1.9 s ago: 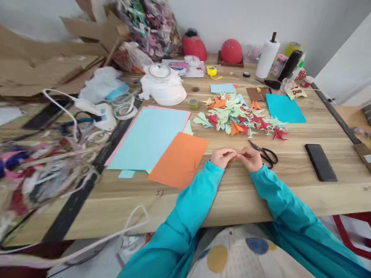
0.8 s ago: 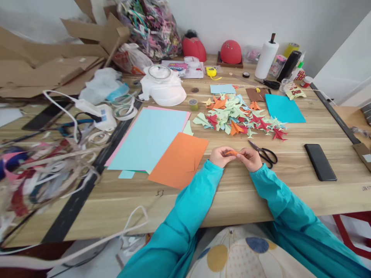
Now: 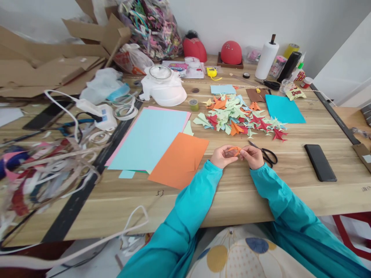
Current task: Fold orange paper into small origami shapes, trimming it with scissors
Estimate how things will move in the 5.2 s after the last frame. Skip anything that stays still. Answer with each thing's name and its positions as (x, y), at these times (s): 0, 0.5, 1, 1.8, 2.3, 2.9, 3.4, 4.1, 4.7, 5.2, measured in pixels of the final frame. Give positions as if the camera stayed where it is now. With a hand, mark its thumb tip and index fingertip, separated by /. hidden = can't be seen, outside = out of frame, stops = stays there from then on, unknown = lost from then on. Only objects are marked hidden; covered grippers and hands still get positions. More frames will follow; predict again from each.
small orange origami piece: (235, 151) (235, 151) (236, 151) (237, 153) (237, 153) (234, 158) (234, 159) stops
left hand: (240, 159)/(236, 149) (241, 155)/(239, 154) (241, 154)/(238, 154) (238, 153)/(238, 151) (239, 154)/(239, 152) (240, 154)/(238, 153) (241, 156)/(241, 157) stops

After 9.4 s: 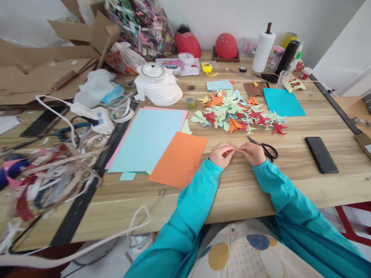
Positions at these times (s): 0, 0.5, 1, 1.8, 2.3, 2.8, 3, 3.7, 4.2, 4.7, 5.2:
right hand: (239, 151)/(237, 151) (239, 151)/(236, 153) (239, 152)/(236, 153) (240, 149)/(238, 150) (238, 152)/(237, 151) (239, 151)/(236, 152) (239, 151)/(237, 152) (239, 151)/(237, 152) (240, 151)/(238, 141) (243, 146)/(242, 150) (240, 149)/(241, 152)

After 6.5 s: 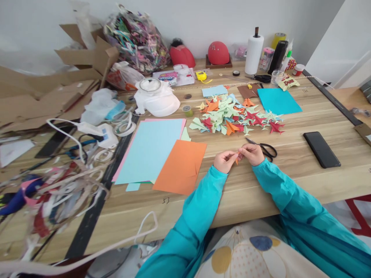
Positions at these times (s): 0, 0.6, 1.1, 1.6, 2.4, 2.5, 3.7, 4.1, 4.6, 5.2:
small orange origami piece: (237, 159) (236, 154) (236, 153) (236, 153) (237, 152) (237, 153) (233, 146) (235, 147) (233, 151) (235, 150)
left hand: (239, 155)/(240, 156) (238, 155)/(239, 152) (237, 154)/(238, 152) (237, 154)/(238, 152) (237, 154)/(237, 152) (235, 152)/(237, 151) (233, 150)/(229, 150) (236, 152)/(228, 141) (238, 156)/(228, 137) (234, 154)/(231, 144)

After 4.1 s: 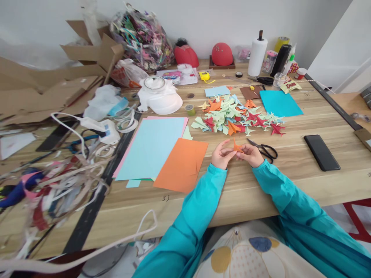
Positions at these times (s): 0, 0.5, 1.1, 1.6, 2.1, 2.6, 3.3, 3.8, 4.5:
small orange origami piece: (237, 148) (235, 151) (237, 151) (239, 156) (236, 153) (238, 156) (235, 154) stops
left hand: (237, 152)/(230, 141) (239, 156)/(229, 137) (236, 153)/(233, 144) (242, 162)/(239, 151) (242, 158)/(236, 144) (244, 161)/(242, 152) (243, 158)/(239, 150) (238, 151)/(238, 152) (240, 154)/(238, 155)
right hand: (237, 155)/(239, 152) (239, 155)/(240, 153) (242, 151)/(243, 150) (242, 152)/(239, 145) (241, 152)/(240, 155) (242, 150)/(239, 144) (240, 152)/(243, 149) (240, 155)/(238, 149) (238, 156)/(240, 154)

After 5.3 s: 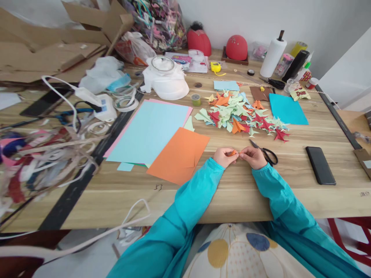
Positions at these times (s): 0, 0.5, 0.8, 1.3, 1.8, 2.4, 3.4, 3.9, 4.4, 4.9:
right hand: (240, 155)/(240, 156) (242, 153)/(242, 153) (241, 153)/(243, 155) (244, 149)/(243, 152) (242, 151)/(244, 152) (244, 151)/(244, 148) (239, 154)/(239, 151) stops

